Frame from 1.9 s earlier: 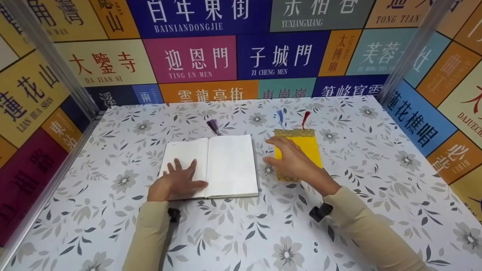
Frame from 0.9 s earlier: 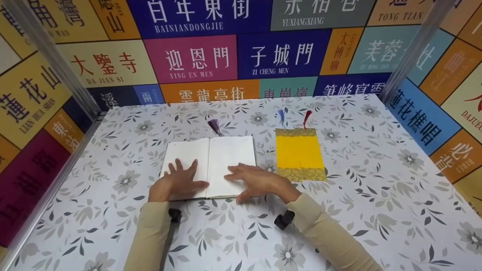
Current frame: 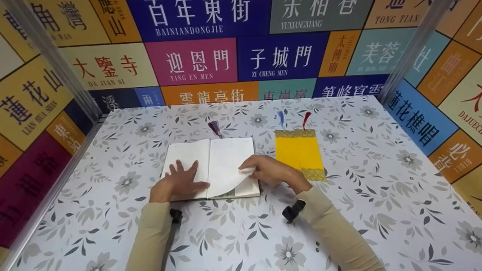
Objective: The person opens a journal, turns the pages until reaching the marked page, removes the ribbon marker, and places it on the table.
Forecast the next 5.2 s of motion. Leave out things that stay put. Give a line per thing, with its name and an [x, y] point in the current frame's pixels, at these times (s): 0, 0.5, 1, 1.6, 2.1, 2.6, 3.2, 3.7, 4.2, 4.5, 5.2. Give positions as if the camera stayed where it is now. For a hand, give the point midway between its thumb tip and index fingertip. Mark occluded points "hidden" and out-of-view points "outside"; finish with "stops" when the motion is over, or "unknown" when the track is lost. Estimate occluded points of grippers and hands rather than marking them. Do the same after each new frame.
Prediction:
right hand: [250, 169] [257, 142] [254, 150] [250, 144] [234, 135] [212, 147] [212, 165] unknown

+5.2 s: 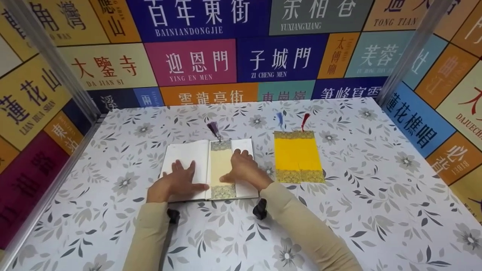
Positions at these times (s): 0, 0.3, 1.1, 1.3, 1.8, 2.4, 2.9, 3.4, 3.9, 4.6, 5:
cream bookmark with dark tassel: [222, 169] [228, 168] [252, 143] [269, 132] [318, 116] [331, 110] [329, 135] [332, 149] [331, 156] stops
right hand: [234, 162] [239, 163] [260, 139] [278, 128] [327, 114] [344, 107] [341, 132] [345, 146] [344, 155] [341, 151] [314, 144]

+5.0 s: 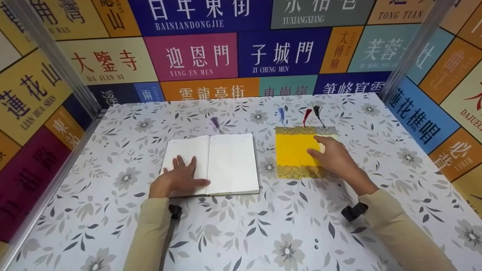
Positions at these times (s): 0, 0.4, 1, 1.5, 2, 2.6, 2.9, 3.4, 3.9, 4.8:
right hand: [315, 140] [285, 138] [243, 154] [234, 169] [237, 182] [243, 178] [252, 165] [257, 140] [252, 149] [237, 138]

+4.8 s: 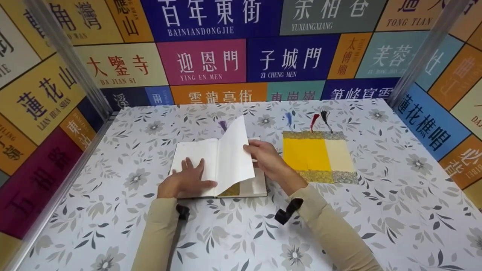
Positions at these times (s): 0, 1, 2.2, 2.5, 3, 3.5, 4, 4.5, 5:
yellow bookmark with purple tassel: [231, 190] [231, 190] [231, 190] [231, 190] [227, 167] stops
left hand: [214, 166] [179, 140] [206, 168] stops
right hand: [246, 141] [219, 169] [219, 167] [225, 159] [239, 158] [236, 161] [239, 160] [234, 156] [232, 156]

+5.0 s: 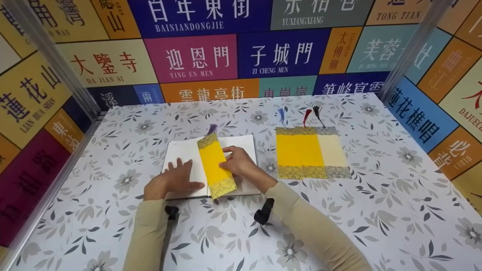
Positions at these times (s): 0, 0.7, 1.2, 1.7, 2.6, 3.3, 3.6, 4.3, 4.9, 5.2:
yellow bookmark with purple tassel: [216, 166] [256, 134] [298, 118] [338, 115] [354, 127] [357, 149] stops
right hand: [225, 154] [266, 127] [310, 113] [353, 110] [368, 124] [371, 145] [370, 150] [367, 152] [348, 137] [322, 135]

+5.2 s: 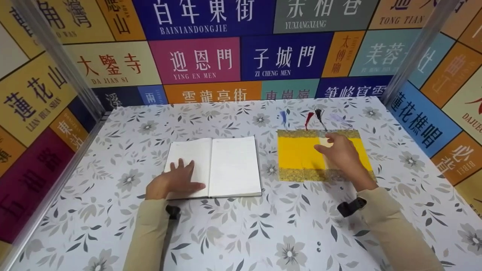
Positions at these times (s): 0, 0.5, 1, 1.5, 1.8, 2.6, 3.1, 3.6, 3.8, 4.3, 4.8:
black journal with white pages: [211, 167] [211, 167] [211, 168] [211, 168] [211, 168] [211, 167] [211, 165] [217, 162] [224, 163] [233, 162] [234, 164]
right hand: [324, 138] [277, 141] [258, 152] [256, 157] [256, 157] [258, 159] [258, 157] [261, 146] [264, 139] [260, 131] [257, 146]

